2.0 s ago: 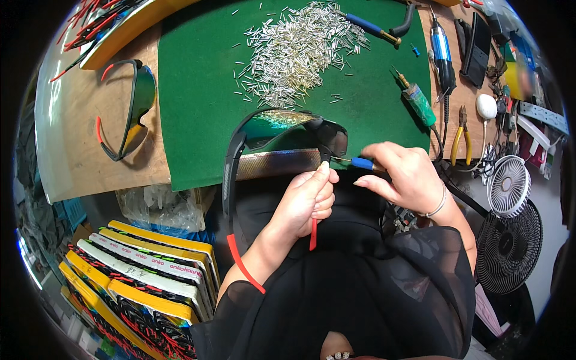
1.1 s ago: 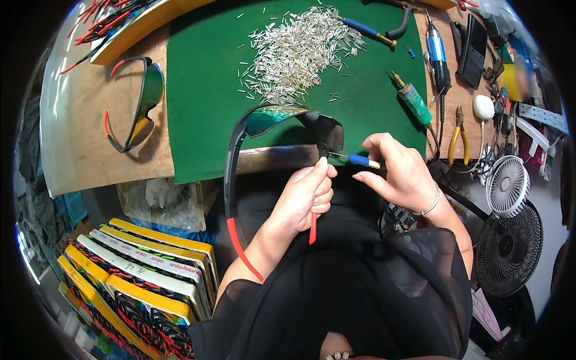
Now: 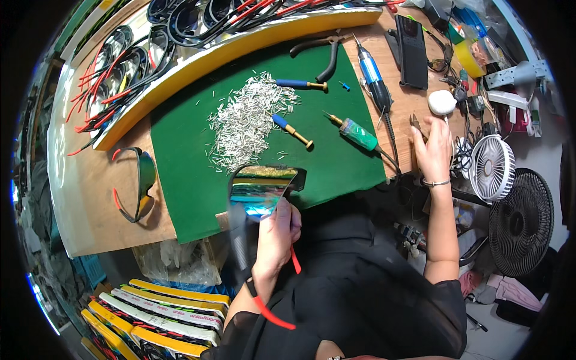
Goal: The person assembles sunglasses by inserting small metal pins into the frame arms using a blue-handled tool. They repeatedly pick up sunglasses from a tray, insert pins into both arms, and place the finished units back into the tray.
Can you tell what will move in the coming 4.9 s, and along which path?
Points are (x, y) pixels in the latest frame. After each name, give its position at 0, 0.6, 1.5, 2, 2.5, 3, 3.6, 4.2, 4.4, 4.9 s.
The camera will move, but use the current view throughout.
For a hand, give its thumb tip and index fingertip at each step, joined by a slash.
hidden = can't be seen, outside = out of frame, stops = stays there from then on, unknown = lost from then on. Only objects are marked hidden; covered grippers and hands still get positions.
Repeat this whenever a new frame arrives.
black sunglasses with red tips: (259, 187) (219, 218) (192, 235) (253, 225) (297, 219) (286, 176) (270, 193) (257, 203) (257, 209) (263, 209)
yellow-handled cutting pliers: (419, 130) (375, 196) (337, 212) (427, 137) (419, 139) stops
green corded electric screwdriver: (357, 134) (357, 134) (357, 134) (357, 134) (357, 134) (357, 134) (357, 134) (354, 130) (351, 130) (324, 161)
left hand: (282, 199)/(288, 194) (267, 196)/(279, 194) (222, 209)/(234, 207) (276, 204)/(287, 205) (300, 222)/(306, 215) (294, 223)/(302, 210) (289, 217)/(301, 217) (293, 215)/(306, 223) stops
right hand: (412, 131)/(424, 121) (369, 206)/(384, 198) (332, 226)/(343, 220) (420, 144)/(429, 143) (311, 202)/(304, 188) (308, 191)/(303, 190) (301, 197)/(299, 196) (354, 138)/(358, 116) (350, 137)/(356, 120) (314, 179)/(300, 159)

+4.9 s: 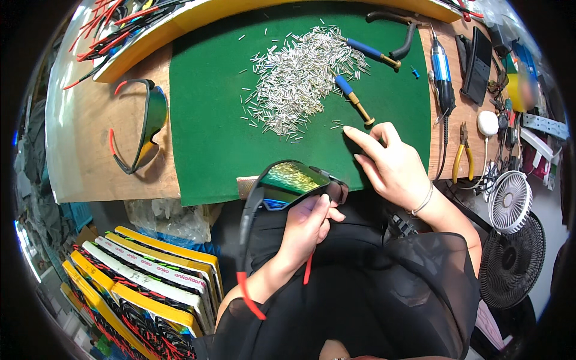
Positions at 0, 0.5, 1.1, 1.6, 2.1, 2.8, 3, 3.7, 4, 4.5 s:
black sunglasses with red tips: (290, 180) (293, 188) (289, 180) (285, 176) (283, 159) (289, 156) (288, 156) (289, 157) (286, 158) (285, 152)
green corded electric screwdriver: (378, 145) (371, 143) (370, 145) (368, 145) (373, 209) (369, 205) (368, 205) (359, 203) (359, 204) (402, 139)
right hand: (361, 161)/(352, 135) (358, 157)/(348, 133) (360, 160)/(344, 134) (360, 161)/(340, 133) (370, 214)/(352, 197) (366, 211)/(350, 196) (365, 212)/(350, 195) (358, 210)/(345, 189) (357, 211)/(344, 190) (400, 147)/(399, 122)

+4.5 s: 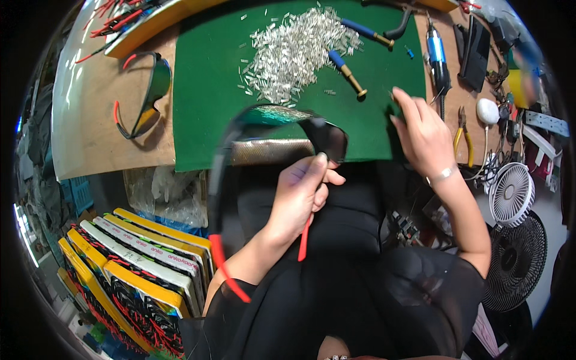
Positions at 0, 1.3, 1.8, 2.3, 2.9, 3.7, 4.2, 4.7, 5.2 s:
black sunglasses with red tips: (281, 119) (282, 120) (272, 116) (271, 115) (271, 116) (275, 141) (274, 141) (283, 165) (279, 162)
blue-handled brass pin tool: (347, 72) (347, 72) (352, 70) (342, 160) (344, 159) (338, 161) (338, 158) (339, 164) (332, 159)
green corded electric screwdriver: (399, 112) (410, 107) stops
left hand: (320, 155)/(333, 167) (320, 167)/(334, 170) (318, 162)/(331, 172) (319, 160)/(330, 172) (320, 160)/(331, 173) (326, 166)/(334, 185) (326, 162)/(335, 180) (327, 168)/(338, 190) (327, 168)/(340, 190)
right hand: (398, 122)/(395, 95) (335, 139)/(336, 127) (349, 77)/(352, 63) (363, 174)/(354, 158) (363, 174)/(352, 155) (349, 170)/(350, 165) (350, 174)/(348, 155) (356, 179)/(352, 157) (347, 178)/(338, 156)

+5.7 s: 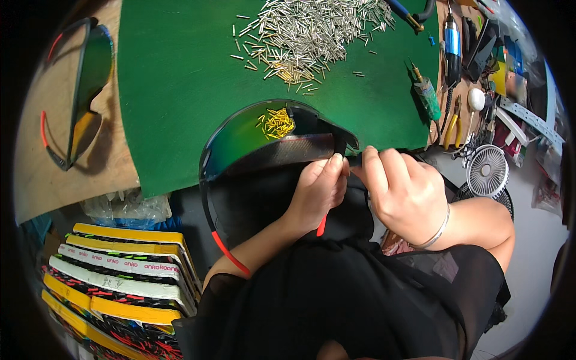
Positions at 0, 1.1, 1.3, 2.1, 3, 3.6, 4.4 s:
black sunglasses with red tips: (270, 130) (286, 100) (295, 93) (52, 229) (41, 193) stops
black sunglasses with red tips: (88, 93) (88, 93) (88, 93) (88, 93) (295, 216) (355, 226) (293, 108)
blue-handled brass pin tool: (359, 159) (374, 54) (386, 67) stops
left hand: (335, 153)/(345, 174) (332, 161)/(343, 170) (318, 156)/(328, 161) (47, 228)/(49, 227) (227, 224)/(230, 219) (267, 206)/(288, 193) (332, 152)/(346, 163)
right hand: (374, 174)/(373, 152) (381, 64)/(382, 44) (374, 123)/(386, 79) (344, 117)/(329, 115) (406, 121)/(383, 109) (422, 204)/(418, 187) (398, 149)/(406, 135)

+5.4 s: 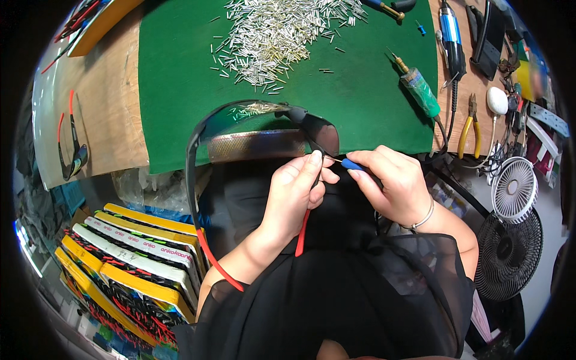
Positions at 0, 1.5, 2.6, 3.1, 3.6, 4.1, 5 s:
black sunglasses with red tips: (275, 117) (263, 137) (271, 159) (289, 102) (379, 145) (362, 106) (309, 195)
blue-handled brass pin tool: (356, 167) (341, 150) (342, 158) (373, 161) hidden hidden (367, 113)
left hand: (314, 152)/(331, 162) (320, 155)/(334, 172) (321, 158)/(337, 180) (321, 156)/(336, 168) (324, 165)/(333, 157) (332, 163)/(343, 151) (315, 153)/(318, 128)
right hand: (357, 170)/(357, 156) (354, 167)/(350, 149) (351, 168)/(358, 159) (371, 172)/(374, 152) (342, 148)/(339, 121) (352, 132)/(343, 120) (334, 137)/(341, 117)

